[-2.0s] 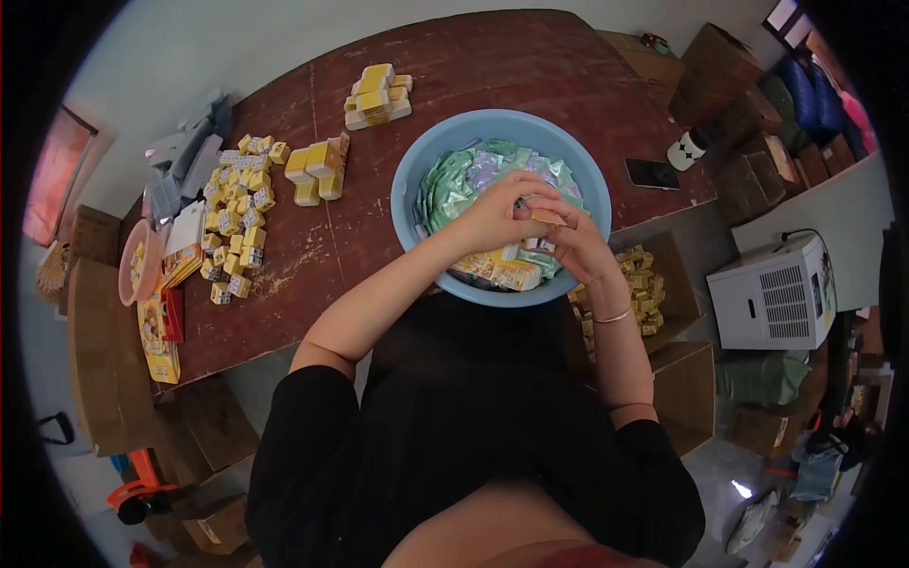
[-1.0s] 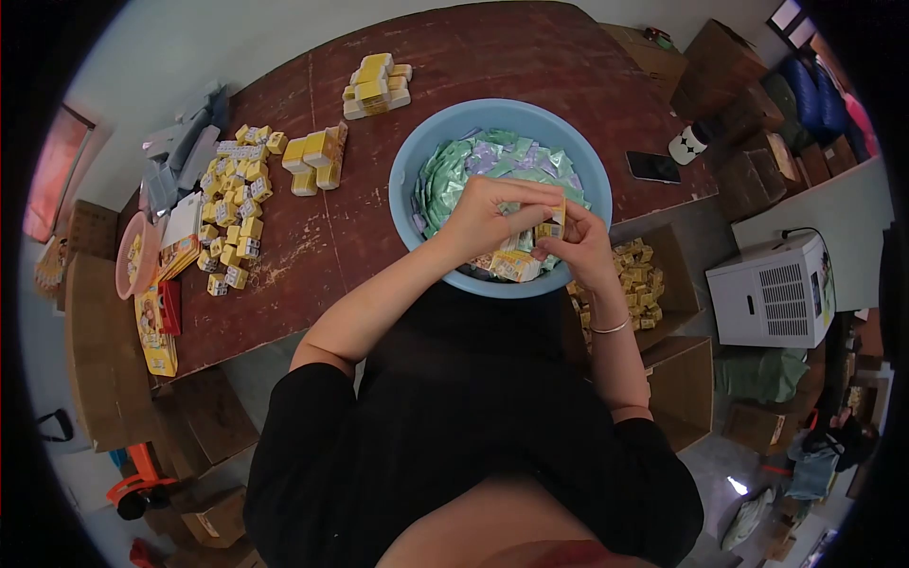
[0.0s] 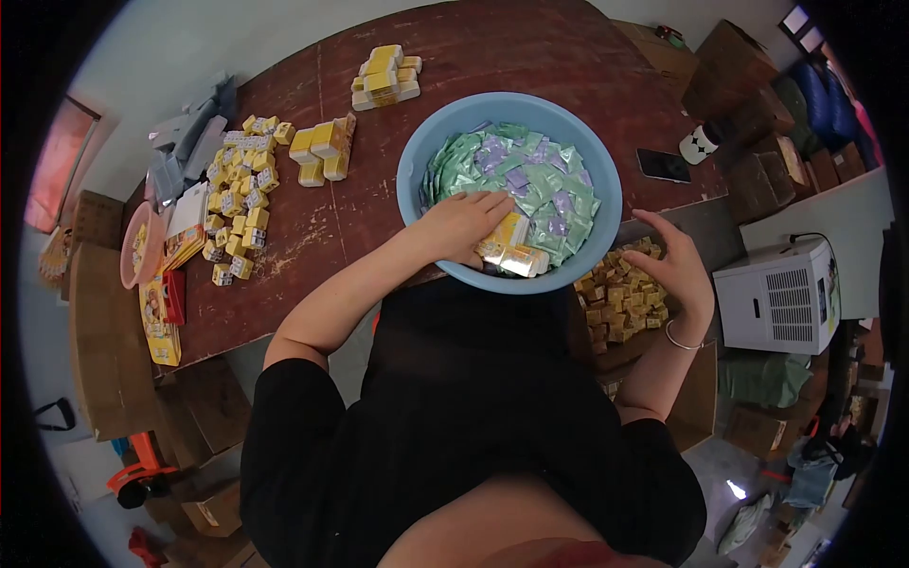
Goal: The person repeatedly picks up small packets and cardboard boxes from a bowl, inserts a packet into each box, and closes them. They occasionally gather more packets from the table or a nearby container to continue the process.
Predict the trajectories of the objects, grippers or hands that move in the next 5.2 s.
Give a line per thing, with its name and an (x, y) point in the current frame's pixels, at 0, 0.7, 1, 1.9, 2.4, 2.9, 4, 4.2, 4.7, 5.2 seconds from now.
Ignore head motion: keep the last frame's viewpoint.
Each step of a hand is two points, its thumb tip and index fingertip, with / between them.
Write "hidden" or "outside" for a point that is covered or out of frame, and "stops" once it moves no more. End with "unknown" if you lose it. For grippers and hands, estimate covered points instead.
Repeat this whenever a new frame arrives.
small yellow cardboard box: (500, 236) (574, 219) (581, 205) (574, 223) (571, 235) (598, 196) (571, 210) (563, 209) stops
left hand: (479, 250)/(513, 201) (556, 222)/(565, 228) (554, 200)/(567, 175) (574, 223)/(586, 204) (558, 238)/(575, 218) (470, 139)/(461, 132) (562, 197)/(565, 190) (568, 209)/(580, 183) (560, 223)/(578, 202) (557, 212)/(569, 200)
right hand: (631, 255)/(639, 212) (575, 243)/(537, 186) (546, 230)/(554, 192) (541, 230)/(554, 196) (541, 232)/(553, 202) (598, 196)/(599, 175) (564, 209)/(551, 179) (560, 219)/(547, 183) (557, 228)/(556, 185) (552, 232)/(553, 187)

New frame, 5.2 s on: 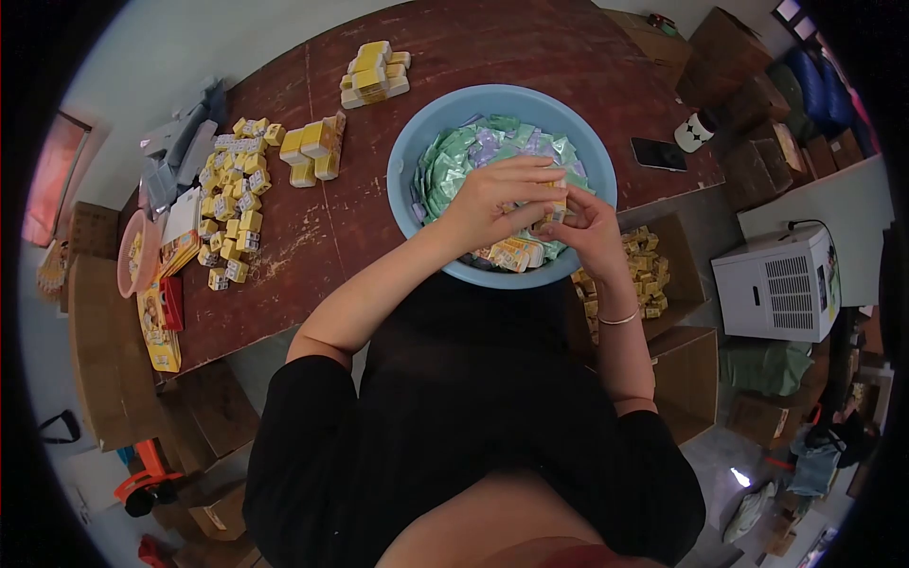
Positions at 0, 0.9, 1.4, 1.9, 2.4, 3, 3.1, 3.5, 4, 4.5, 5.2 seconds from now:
small yellow cardboard box: hidden (495, 232) (533, 205) (577, 205) (568, 229) (565, 225) (564, 224) (576, 193) (564, 187) (549, 207) (543, 199)
left hand: (548, 205)/(561, 192) (465, 247)/(504, 199) (513, 209)/(529, 202) (543, 195)/(557, 179) (557, 241)/(583, 217) (555, 225)/(567, 206) (551, 237)/(566, 216) (468, 133)/(461, 131) (536, 158)/(530, 158) (548, 192)/(549, 186) (541, 214)/(552, 193)
right hand: (544, 225)/(544, 179) (657, 249)/(669, 214) (571, 246)/(560, 185) (549, 224)/(546, 188) (547, 249)/(530, 214) (534, 237)/(538, 207) (536, 241)/(538, 212) (560, 200)/(560, 178) (553, 199)/(559, 168) (551, 200)/(536, 175) (544, 224)/(537, 182)

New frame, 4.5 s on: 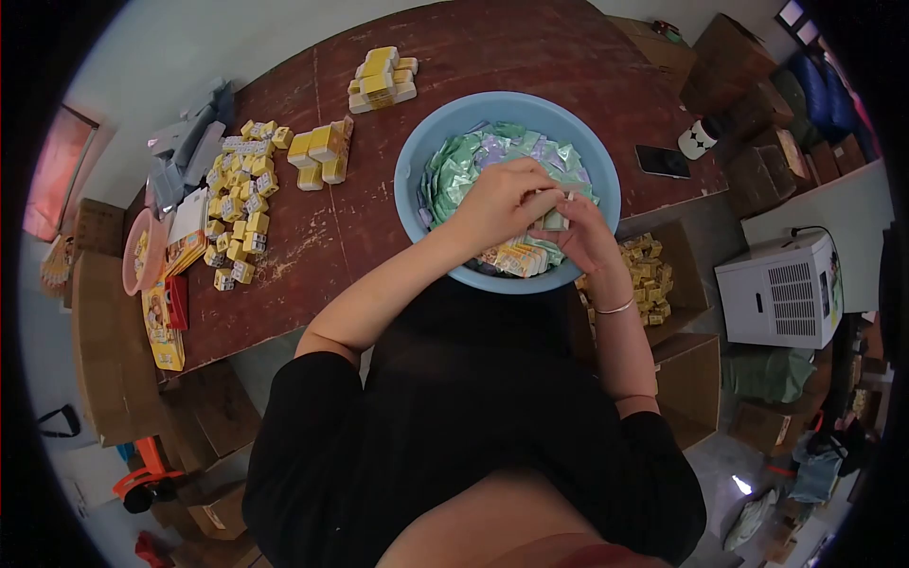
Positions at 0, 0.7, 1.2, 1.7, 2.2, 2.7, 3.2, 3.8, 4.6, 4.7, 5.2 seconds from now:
small yellow cardboard box: (554, 213) (548, 205) (552, 213) (556, 234) (570, 259) hidden hidden hidden hidden hidden hidden
small yellow cardboard box: hidden hidden hidden hidden hidden (507, 237) (557, 223) (567, 222) stops
left hand: (553, 199)/(554, 193) (546, 221)/(557, 200) (544, 213)/(557, 198) (548, 242)/(569, 219) (547, 273)/(582, 243) (477, 258)/(514, 215) (550, 224)/(561, 197) (549, 220)/(563, 210) (560, 236)/(576, 214) (560, 232)/(572, 219) (553, 243)/(570, 225)
right hand: (555, 207)/(541, 182) (548, 230)/(542, 189) (553, 234)/(556, 189) (561, 244)/(558, 201) (584, 270)/(559, 239) (655, 253)/(665, 223) (559, 249)/(535, 179) (547, 245)/(547, 188) (537, 242)/(540, 210) stops

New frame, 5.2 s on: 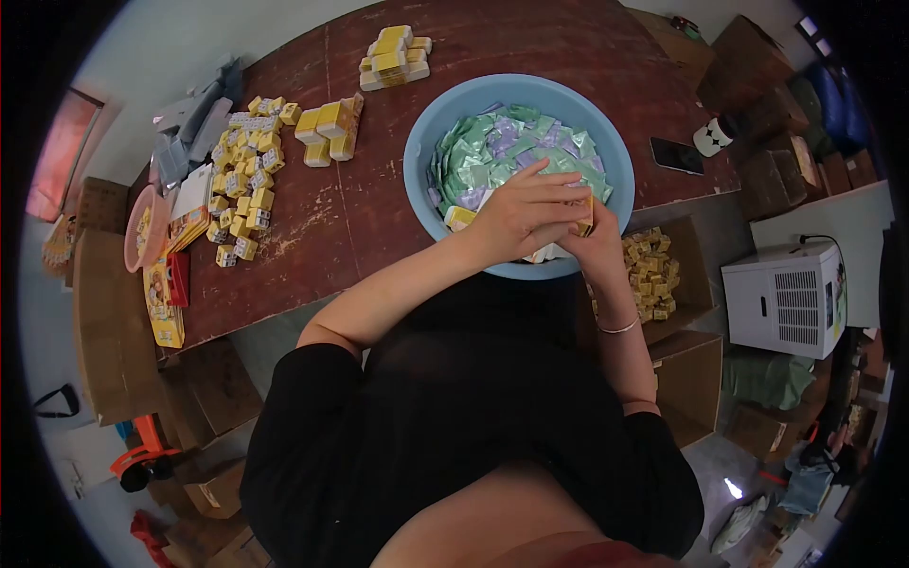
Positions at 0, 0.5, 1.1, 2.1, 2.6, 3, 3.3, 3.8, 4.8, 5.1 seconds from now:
small yellow cardboard box: (579, 216) (624, 193) (589, 184) (583, 204) (584, 202) (593, 211) (599, 207) (603, 211) hidden hidden
small yellow cardboard box: hidden (507, 215) (507, 215) hidden hidden hidden hidden hidden (533, 218) (549, 207)
left hand: (566, 229)/(584, 212) (455, 138)/(468, 138) (556, 153)/(556, 149) (579, 218)/(603, 193) (584, 206)/(598, 189) (586, 209)/(605, 193) (584, 198)/(602, 187) (593, 215)/(615, 201) (501, 249)/(534, 195) (534, 209)/(544, 176)
right hand: (548, 227)/(557, 198) (615, 189)/(616, 169) (577, 199)/(593, 165) (587, 213)/(569, 176) (572, 217)/(575, 175) (576, 224)/(576, 184) (580, 231)/(582, 195) (585, 230)/(582, 198) (648, 251)/(667, 200) (600, 248)/(616, 175)

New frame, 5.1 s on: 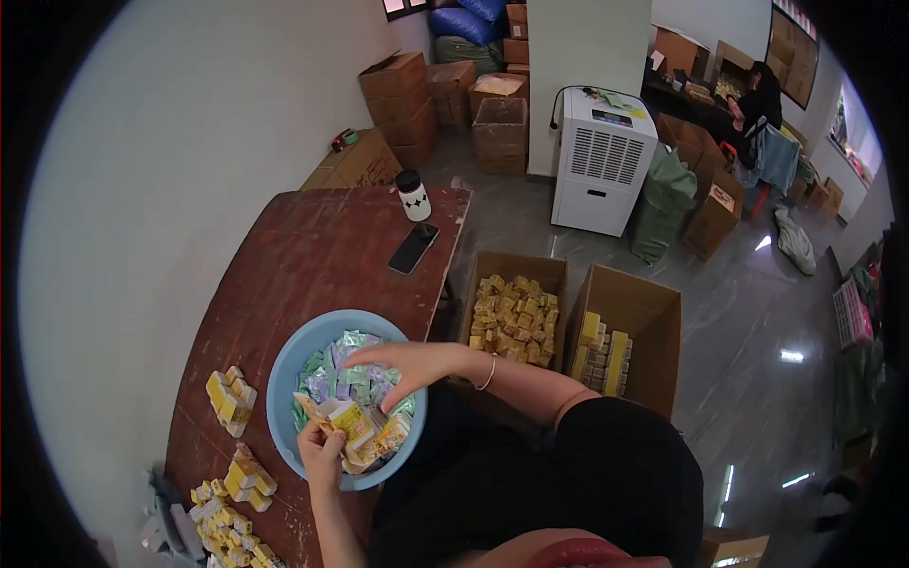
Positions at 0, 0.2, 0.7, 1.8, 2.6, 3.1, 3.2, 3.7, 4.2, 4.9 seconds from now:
small yellow cardboard box: (348, 423) (368, 419) (361, 401) (363, 400) (352, 411) (352, 370) (351, 369) (347, 381) (347, 412) (334, 415)
green foil packet: hidden hidden hidden hidden hidden hidden (316, 408) (333, 388) (346, 408) hidden
left hand: (345, 432)/(334, 406) (347, 419)/(362, 400) (343, 410)/(335, 406) (366, 412)/(361, 395) (325, 416)/(320, 401) (319, 422)/(314, 416) (313, 416)/(309, 411) (322, 383)/(319, 379) (335, 401)/(335, 402) (362, 414)/(347, 398)
right hand: (389, 409)/(348, 365) (380, 444)/(326, 410) (359, 431)/(338, 393) (369, 429)/(355, 408) (368, 425)/(357, 407) (370, 374)/(356, 351) (369, 374)/(354, 348) (360, 394)/(350, 362) (353, 392)/(343, 393) (364, 411)/(342, 404)

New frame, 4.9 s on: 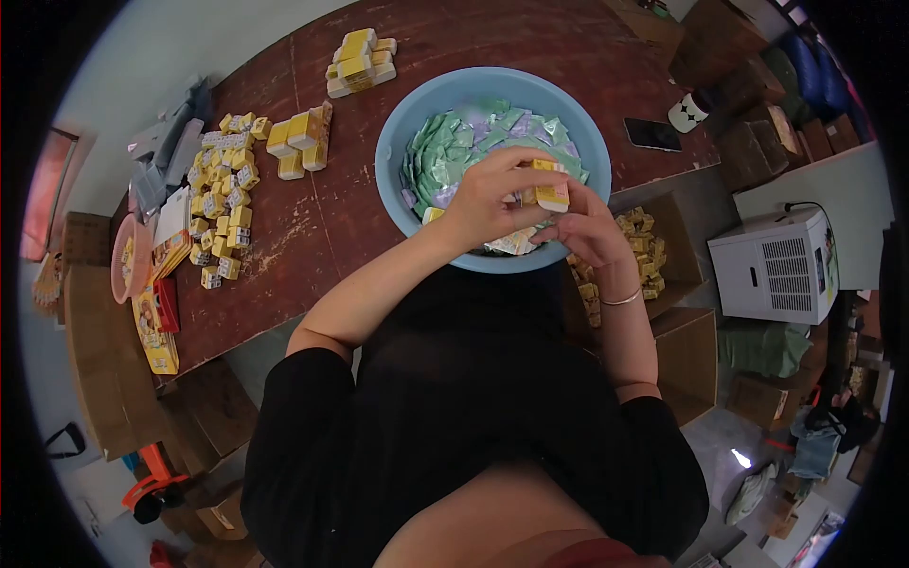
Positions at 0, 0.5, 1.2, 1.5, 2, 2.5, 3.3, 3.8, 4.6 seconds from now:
small yellow cardboard box: hidden hidden (528, 225) (522, 217) (567, 183) (552, 198) (551, 206) (542, 227) (557, 176)
left hand: (549, 209)/(561, 183) (543, 199)/(557, 181) (482, 249)/(522, 192) (487, 232)/(516, 176) (539, 179)/(552, 134) (527, 194)/(539, 184) (546, 208)/(561, 188) (534, 236)/(548, 217) (511, 155)/(509, 156)
right hand: (559, 211)/(532, 175) (539, 222)/(539, 172) (654, 237)/(675, 197) (638, 225)/(656, 185) (547, 208)/(517, 162) (524, 232)/(518, 188) (520, 226)/(527, 186) (515, 237)/(519, 199) (548, 186)/(544, 154)

